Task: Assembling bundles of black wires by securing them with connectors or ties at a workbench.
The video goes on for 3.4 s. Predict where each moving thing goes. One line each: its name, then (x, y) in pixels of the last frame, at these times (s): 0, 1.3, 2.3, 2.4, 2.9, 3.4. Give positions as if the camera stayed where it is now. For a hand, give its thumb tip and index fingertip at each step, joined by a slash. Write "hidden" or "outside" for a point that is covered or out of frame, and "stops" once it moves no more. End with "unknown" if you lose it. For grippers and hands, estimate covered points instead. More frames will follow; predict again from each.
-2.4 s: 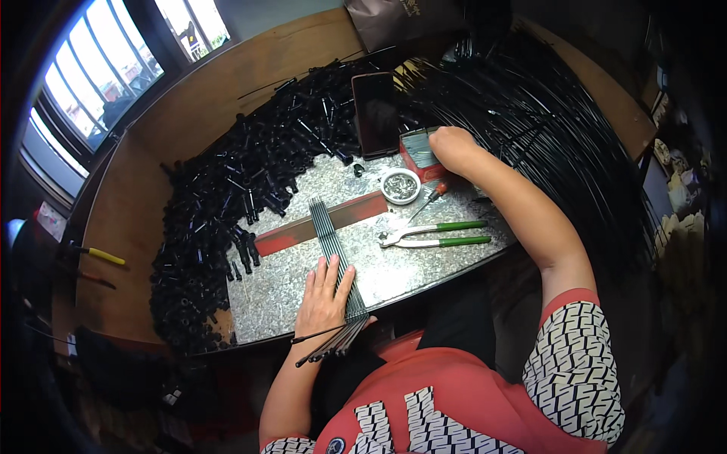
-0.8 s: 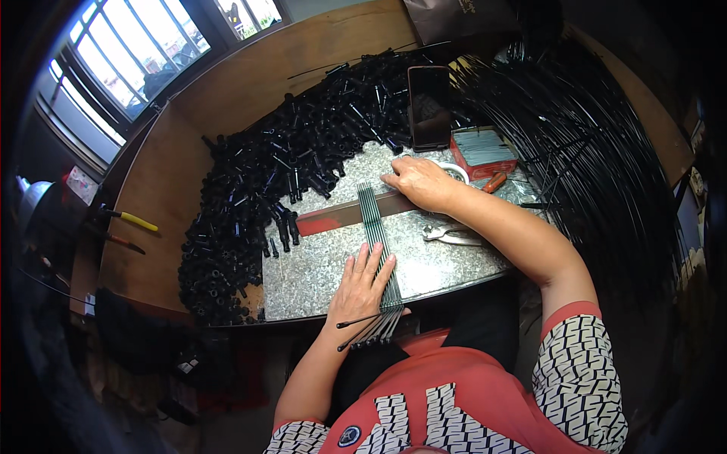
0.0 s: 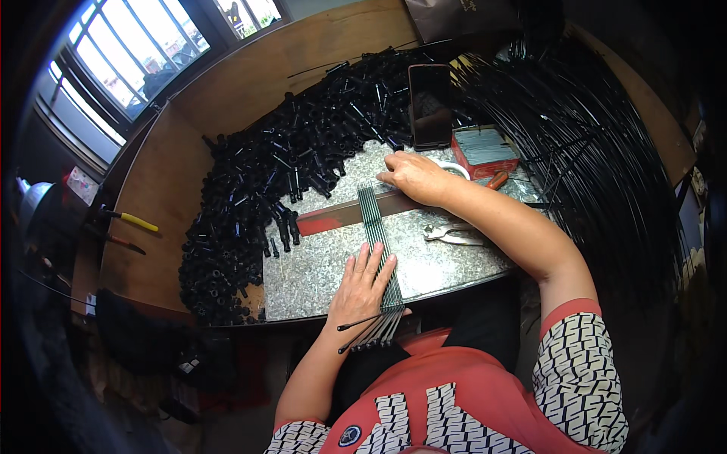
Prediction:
bundle of black wire ribs: hidden (407, 264) (372, 285) (373, 285) (374, 288) (379, 285)
right hand: (393, 182)/(386, 180) (486, 142)/(484, 135) (432, 243)/(389, 235) (436, 240)/(390, 233) (436, 232)/(407, 220) (453, 250)/(417, 252)

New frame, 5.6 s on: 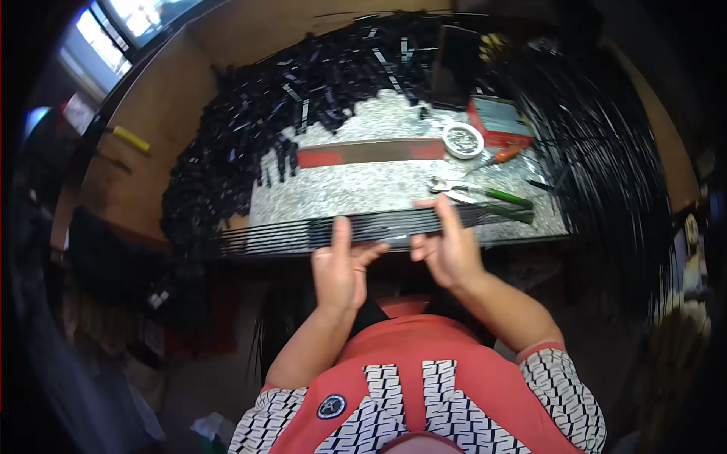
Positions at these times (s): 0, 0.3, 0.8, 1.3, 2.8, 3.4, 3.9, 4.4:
bundle of black wire ribs: (381, 226) (505, 156) (414, 209) (463, 237) (392, 263) stops
small black plastic connector: hidden hidden hidden hidden (323, 184) (359, 183) (363, 192) (363, 192)
thin silver tie wire: hidden hidden hidden hidden hidden (394, 200) (381, 202) (380, 203)
left hand: (346, 220)/(365, 223) (420, 307)/(430, 294) (404, 186)/(386, 122) (444, 252)/(433, 154) (316, 176)/(317, 163) (352, 177)/(356, 160) (355, 189)/(363, 169) (355, 188)/(363, 169)
right hand: (449, 193)/(417, 203) (484, 146)/(471, 172) (387, 254)/(405, 251) (420, 256)/(396, 248) (387, 231)/(388, 237) (386, 230)/(384, 240) stops

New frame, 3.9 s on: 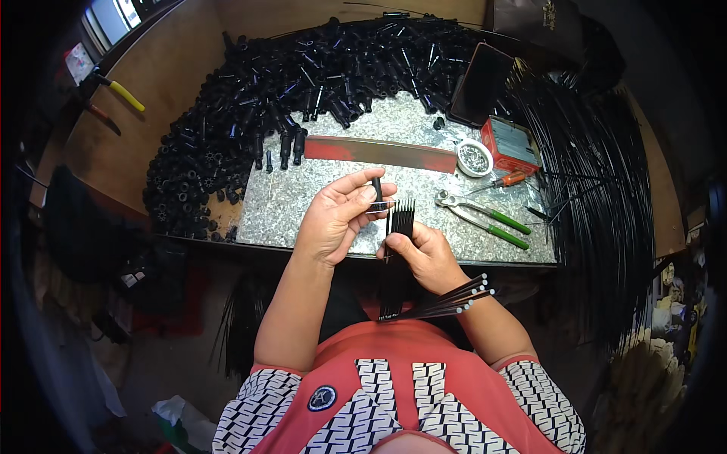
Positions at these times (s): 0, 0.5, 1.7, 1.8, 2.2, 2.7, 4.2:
left hand: (371, 191)/(380, 171) (371, 190)/(381, 171) (371, 206)/(384, 193) (375, 216)/(386, 199) (383, 219)/(382, 199) (375, 225)/(384, 204) (368, 213)/(395, 210)
right hand: (389, 236)/(384, 247) (389, 237)/(384, 248) (386, 238)/(381, 246) (386, 237)/(382, 245) (384, 244)/(387, 247) (381, 248)/(379, 252) (379, 248)/(387, 257)

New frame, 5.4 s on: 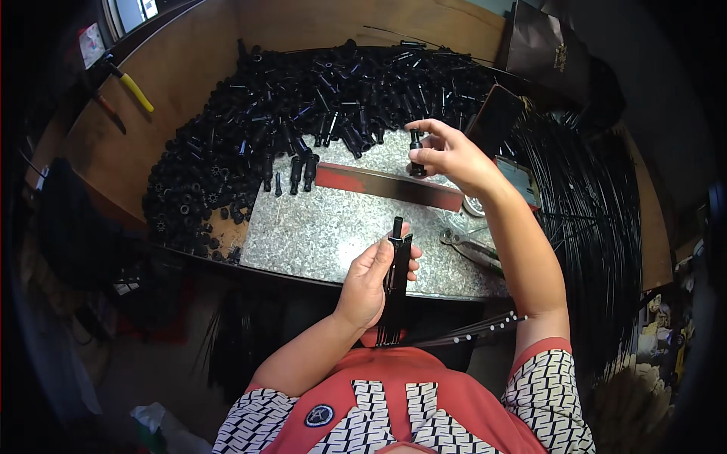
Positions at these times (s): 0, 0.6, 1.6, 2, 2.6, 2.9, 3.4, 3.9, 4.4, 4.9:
bundle of black wire ribs: (393, 293) (397, 309) (393, 307) (396, 305) (383, 308) stops
long black plastic sleeve connector: (416, 154) (415, 207) (403, 218) (406, 219) (371, 216) (363, 214) stops
left hand: (386, 241)/(407, 228) (397, 247)/(421, 248) (386, 242)/(413, 243) (386, 243)/(413, 250) (362, 244)/(386, 233) (357, 250)/(377, 230) (358, 243)/(371, 224) (359, 248)/(374, 228) (356, 248)/(368, 224) (356, 246)/(376, 230)
right hand: (412, 157)/(411, 134) (400, 214)/(411, 182) (401, 260)/(398, 225) (401, 259)/(405, 241) (381, 262)/(387, 276) (378, 262)/(375, 276) (383, 253)/(386, 276) (379, 260)/(383, 277) (380, 262)/(386, 277) (389, 260)/(384, 276)

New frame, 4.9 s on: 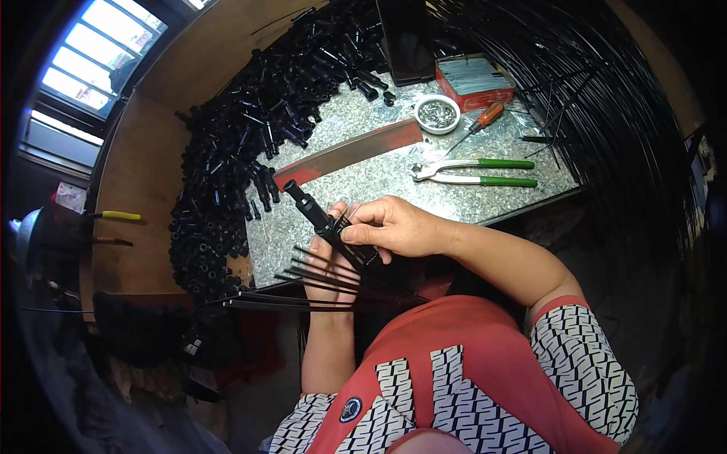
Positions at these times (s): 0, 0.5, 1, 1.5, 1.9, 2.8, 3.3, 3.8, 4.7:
bundle of black wire ribs: (370, 276) (360, 267) (357, 268) (311, 261) (265, 273) (290, 262) (263, 275) (263, 280) (273, 283)
long black plastic sleeve connector: (308, 207) (304, 206) (303, 214) (265, 215) (245, 244) (246, 231) (241, 263) (243, 270) (226, 277)
thin silver tie wire: (344, 213) (344, 210) (342, 216) hidden hidden (279, 238) (272, 263) (274, 264) hidden
left hand: (319, 234)/(336, 208) (316, 236)/(337, 199) (311, 240)/(340, 201) (254, 258)/(273, 226) (275, 258)/(262, 251) (283, 252)/(248, 233) (275, 259)/(256, 250) (281, 262)/(265, 261) (262, 263)/(257, 254)
right hand: (345, 235)/(357, 249) (342, 237)/(359, 249) (344, 247)/(362, 253) (304, 250)/(325, 244) (290, 270)/(311, 260) (289, 259)/(310, 254) (290, 271)/(300, 265) (291, 278)/(308, 266) (456, 191)/(464, 169)

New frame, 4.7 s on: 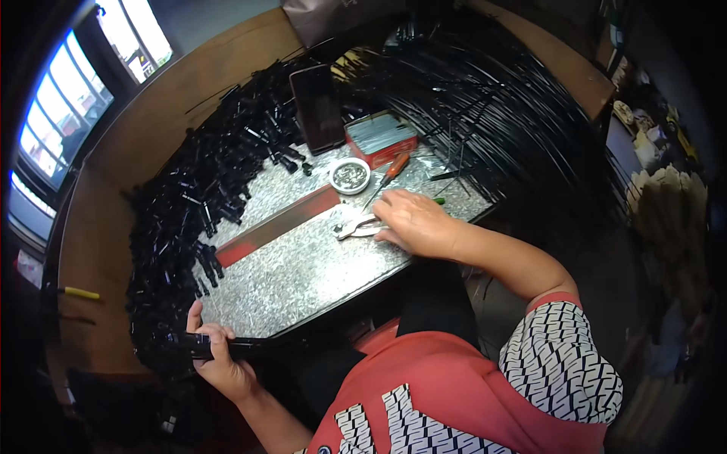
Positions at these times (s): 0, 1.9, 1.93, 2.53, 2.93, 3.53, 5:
bundle of black wire ribs: (233, 346) (269, 345) (270, 345) (273, 336) (274, 338) (271, 336) (283, 340)
long black plastic sleeve connector: (191, 344) (261, 335) (263, 336) (268, 325) (270, 326) (265, 326) (281, 328)
green-handled pincers: (381, 222) (345, 324) (347, 332) (354, 330) (361, 328) (350, 316) (361, 310)
left hand: (220, 328)/(214, 321) (309, 362)/(286, 312) (309, 363)/(289, 313) (321, 348)/(296, 323) (317, 350)/(296, 321) (312, 352)/(296, 323) (338, 347)/(286, 319)
right hand: (379, 238)/(383, 218) (375, 338)/(375, 323) (380, 351)/(379, 335) (392, 359)/(384, 340) (380, 329)/(398, 340) (380, 331)/(370, 322) (390, 297)/(393, 277)

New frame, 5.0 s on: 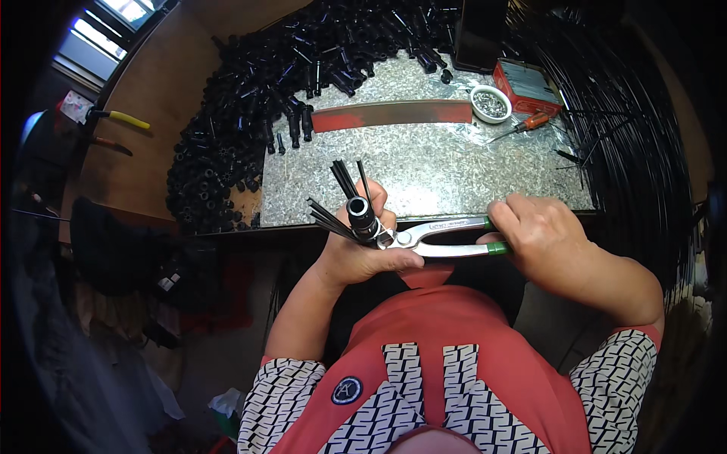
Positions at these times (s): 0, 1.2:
bundle of black wire ribs: (358, 233) (321, 219)
long black plastic sleeve connector: (362, 218) (317, 208)
green-handled pincers: (454, 237) (441, 196)
thin silver tie wire: (382, 235) (356, 212)
left hand: (417, 266)/(372, 211) (364, 250)/(350, 213)
right hand: (492, 239)/(506, 220) (487, 186)/(501, 169)

